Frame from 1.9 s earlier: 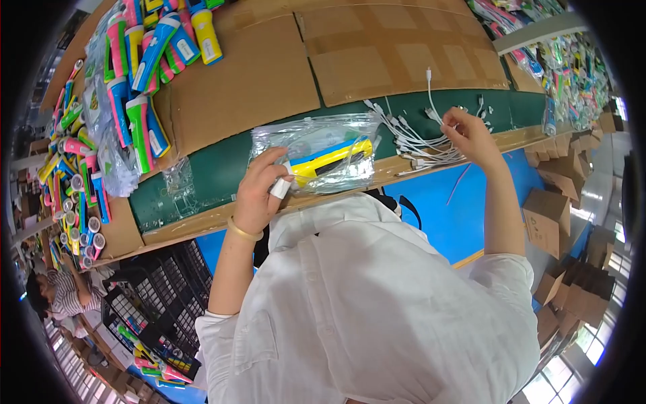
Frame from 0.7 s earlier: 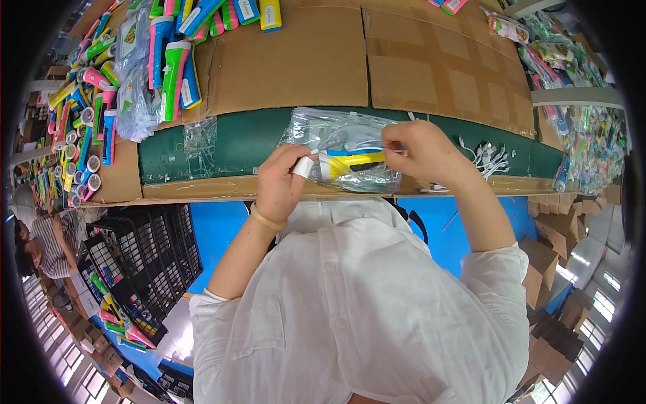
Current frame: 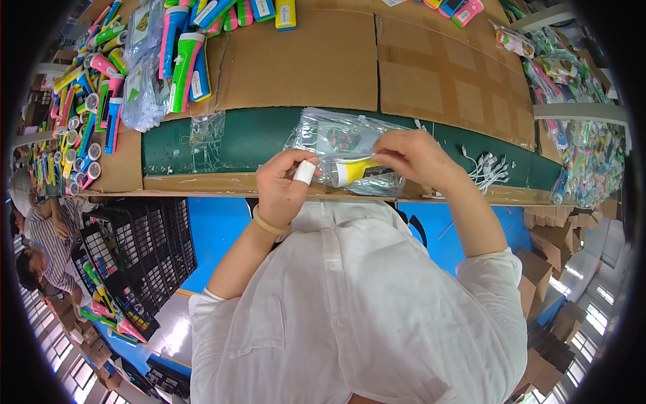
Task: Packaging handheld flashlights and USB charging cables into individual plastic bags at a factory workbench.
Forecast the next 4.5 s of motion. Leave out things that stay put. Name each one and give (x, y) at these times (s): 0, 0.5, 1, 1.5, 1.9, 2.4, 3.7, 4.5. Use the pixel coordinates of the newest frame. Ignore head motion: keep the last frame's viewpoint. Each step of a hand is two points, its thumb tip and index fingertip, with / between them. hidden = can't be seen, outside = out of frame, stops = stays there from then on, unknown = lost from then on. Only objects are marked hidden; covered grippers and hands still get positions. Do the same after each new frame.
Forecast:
yellow and blue flashlight: (363, 172) (377, 163) hidden hidden hidden hidden hidden hidden
yellow and blue flashlight: (286, 9) (286, 9) (286, 9) (286, 9) (286, 9) (286, 9) (318, 23) (371, 160)
clear plastic bag: hidden hidden (373, 152) (373, 159) (373, 161) (366, 154) (353, 150) (360, 159)
left hand: (311, 163)/(315, 158) (309, 148)/(312, 146) (359, 124)/(363, 115) (353, 136)/(349, 127) (353, 142)/(354, 136) (317, 150)/(319, 141) (328, 170)/(336, 163) (336, 185)/(335, 177)
right hand: (377, 160)/(379, 152) (407, 149)/(408, 143) (589, 67)/(585, 63) (380, 137)/(382, 125) (375, 141)/(379, 135) (343, 150)/(334, 141) (329, 47)/(339, 30) (396, 173)/(382, 153)

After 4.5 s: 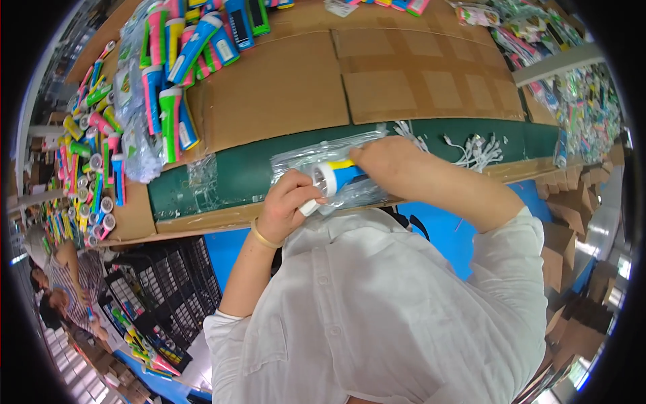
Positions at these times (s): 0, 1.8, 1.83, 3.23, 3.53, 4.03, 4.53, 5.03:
yellow and blue flashlight: (348, 172) (338, 177) (337, 177) (471, 45) hidden hidden hidden hidden
clear plastic bag: (338, 174) (339, 177) (338, 177) (480, 42) hidden hidden hidden hidden
clear plastic bag: hidden hidden hidden (341, 172) (341, 172) (337, 176) (321, 172) (315, 179)
left hand: (322, 202)/(318, 195) (312, 188)/(308, 181) (312, 186)/(306, 179) (302, 168)/(298, 155) (324, 154)/(321, 147) (310, 167)/(309, 163) (283, 180)/(281, 173) (275, 182)/(272, 172)
right hand: (379, 178)/(362, 162) (398, 169)/(404, 169) (395, 171)/(401, 171) (498, 49)/(501, 40) (533, 18)/(535, 16) (345, 153)/(340, 148) (312, 170)/(297, 168) (307, 164)/(299, 163)

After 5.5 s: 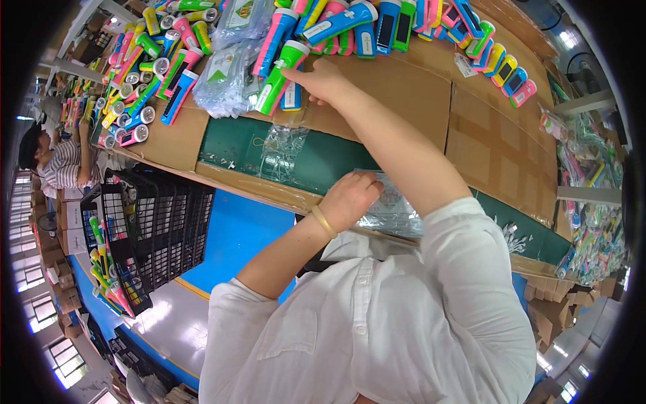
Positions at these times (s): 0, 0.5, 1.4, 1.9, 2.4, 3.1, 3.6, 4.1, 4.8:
green and pink flashlight: (281, 78) (327, 83) (445, 190) (468, 168) (438, 198) (432, 215) (433, 216) (433, 215) (423, 209)
yellow and blue flashlight: (293, 89) (308, 69) (322, 71) stops
clear plastic bag: (390, 206) (391, 204) (410, 208) (419, 213) (416, 218) (426, 211) (426, 213) (425, 212) (416, 208)
white USB cable: hidden hidden hidden hidden hidden hidden (484, 222) (460, 195) (418, 181)
left hand: (372, 197)/(379, 190) (367, 201)/(375, 195) (381, 205)/(387, 201) (388, 212)/(396, 210) (395, 209)/(403, 206) (386, 206)/(389, 200) (390, 206)/(392, 200) (392, 204)/(397, 199) (381, 198)/(385, 191)
right hand: (281, 79)/(310, 76) (315, 88)/(341, 64) (429, 179)/(423, 177) (453, 171)/(448, 153) (429, 219)/(426, 189) (482, 218)/(487, 213) (491, 236)/(490, 235) (486, 220)/(488, 221) (418, 206)/(423, 200)

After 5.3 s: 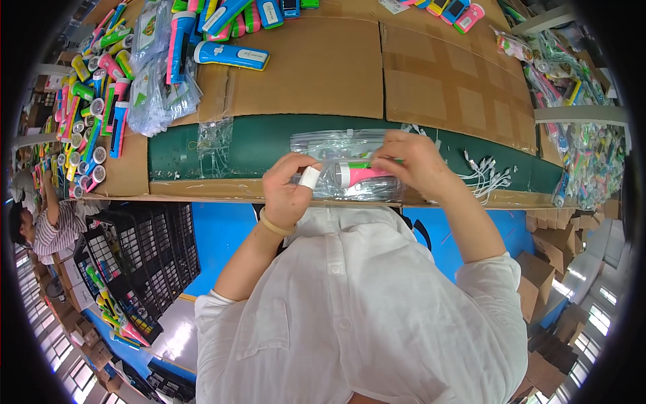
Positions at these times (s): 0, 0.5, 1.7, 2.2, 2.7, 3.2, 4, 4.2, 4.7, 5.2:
green and pink flashlight: (367, 173) (508, 72) hidden hidden hidden hidden hidden hidden hidden hidden
yellow and blue flashlight: (231, 56) (231, 56) (231, 56) (231, 56) (261, 66) (357, 144) (366, 169) (367, 171) (365, 170) (353, 170)
clear plastic bag: (358, 172) (518, 73) hidden hidden hidden hidden hidden hidden hidden hidden
clear plastic bag: hidden (359, 162) (350, 156) (346, 160) (347, 158) (356, 175) (363, 162) (361, 166) (362, 165) (352, 164)
white USB cable: hidden hidden hidden hidden hidden hidden hidden (468, 139) (381, 157) (350, 160)
left hand: (313, 170)/(315, 162) (335, 147)/(336, 134) (300, 161)/(300, 155) (308, 170)/(314, 165) (320, 179)/(327, 174) (321, 177)/(330, 172) (318, 171)/(322, 166) (315, 173)/(319, 167) (320, 174)/(322, 168) (311, 165)/(311, 157)
right hand: (378, 165)/(379, 158) (538, 91)/(539, 90) (323, 158)/(315, 152) (298, 105)/(310, 91) (277, 89)/(280, 66) (376, 166)/(367, 140) (454, 178)/(454, 174) (480, 157)/(478, 157) (416, 166)/(425, 170) (368, 167)/(374, 161)

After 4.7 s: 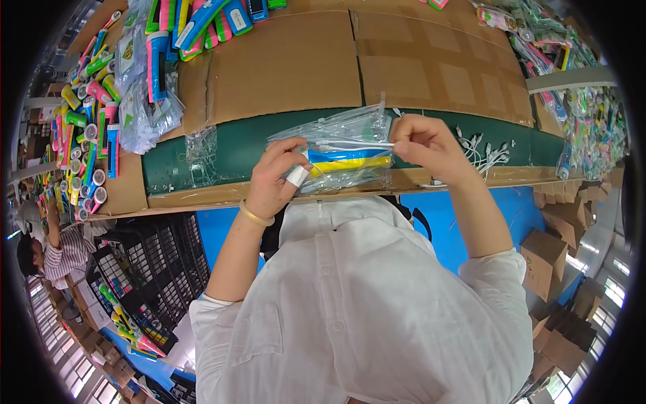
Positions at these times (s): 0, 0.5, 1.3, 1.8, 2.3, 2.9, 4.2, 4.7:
yellow and blue flashlight: (346, 161) (333, 162) (333, 157) (539, 30) hidden hidden hidden hidden
blue and green flashlight: (201, 20) (201, 20) (201, 20) (201, 20) (201, 20) (201, 20) (308, 78) (329, 70)
clear plastic bag: (345, 157) (334, 157) (328, 162) (547, 30) hidden hidden hidden hidden
white USB cable: (358, 145) (332, 153) hidden hidden hidden hidden hidden hidden
left hand: (304, 170)/(304, 164) (294, 163)/(292, 154) (272, 161)/(270, 155) (312, 132)/(310, 119) (324, 135)/(325, 129) (286, 149)/(289, 140) (312, 185)/(321, 182) (310, 182)/(315, 177)
right hand: (396, 149)/(406, 153) (351, 158)/(357, 150) (368, 143)/(372, 138) (566, 51)/(564, 49) (344, 132)/(338, 120) (310, 147)/(295, 140) (311, 81)/(312, 79) (323, 83)/(324, 61)

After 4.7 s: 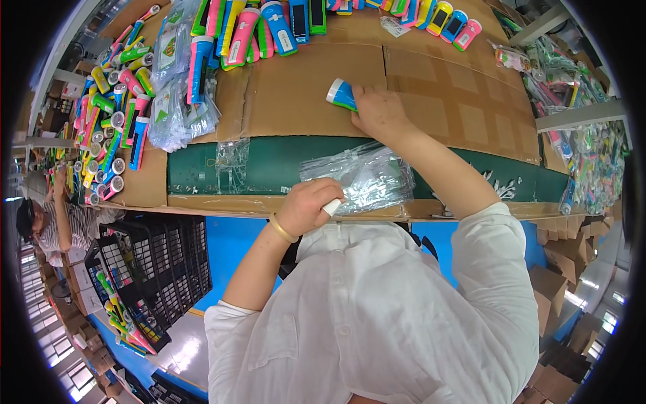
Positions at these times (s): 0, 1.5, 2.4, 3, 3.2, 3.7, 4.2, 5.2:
blue and green flashlight: (358, 101) (371, 186) (370, 185) (369, 186) (367, 185) (356, 189) (358, 197) (512, 73)
clear plastic bag: (365, 180) (369, 184) (369, 186) (368, 187) (367, 188) (363, 188) (361, 188) (516, 71)
white USB cable: hidden hidden (407, 173) (391, 179) (366, 168) (343, 168) hidden hidden
left hand: (333, 202)/(339, 199) (326, 190)/(328, 185) (331, 190)/(331, 183) (335, 191)/(336, 186) (336, 192)/(337, 187) (322, 185)/(327, 177) (321, 188)/(323, 183) (341, 169)/(343, 158)
right hand: (352, 112)/(355, 91) (453, 190)/(456, 189) (436, 168)/(439, 178) (411, 184)/(415, 189) (386, 185)/(388, 181) (362, 179)/(350, 172) (347, 187)/(350, 180) (542, 95)/(537, 93)

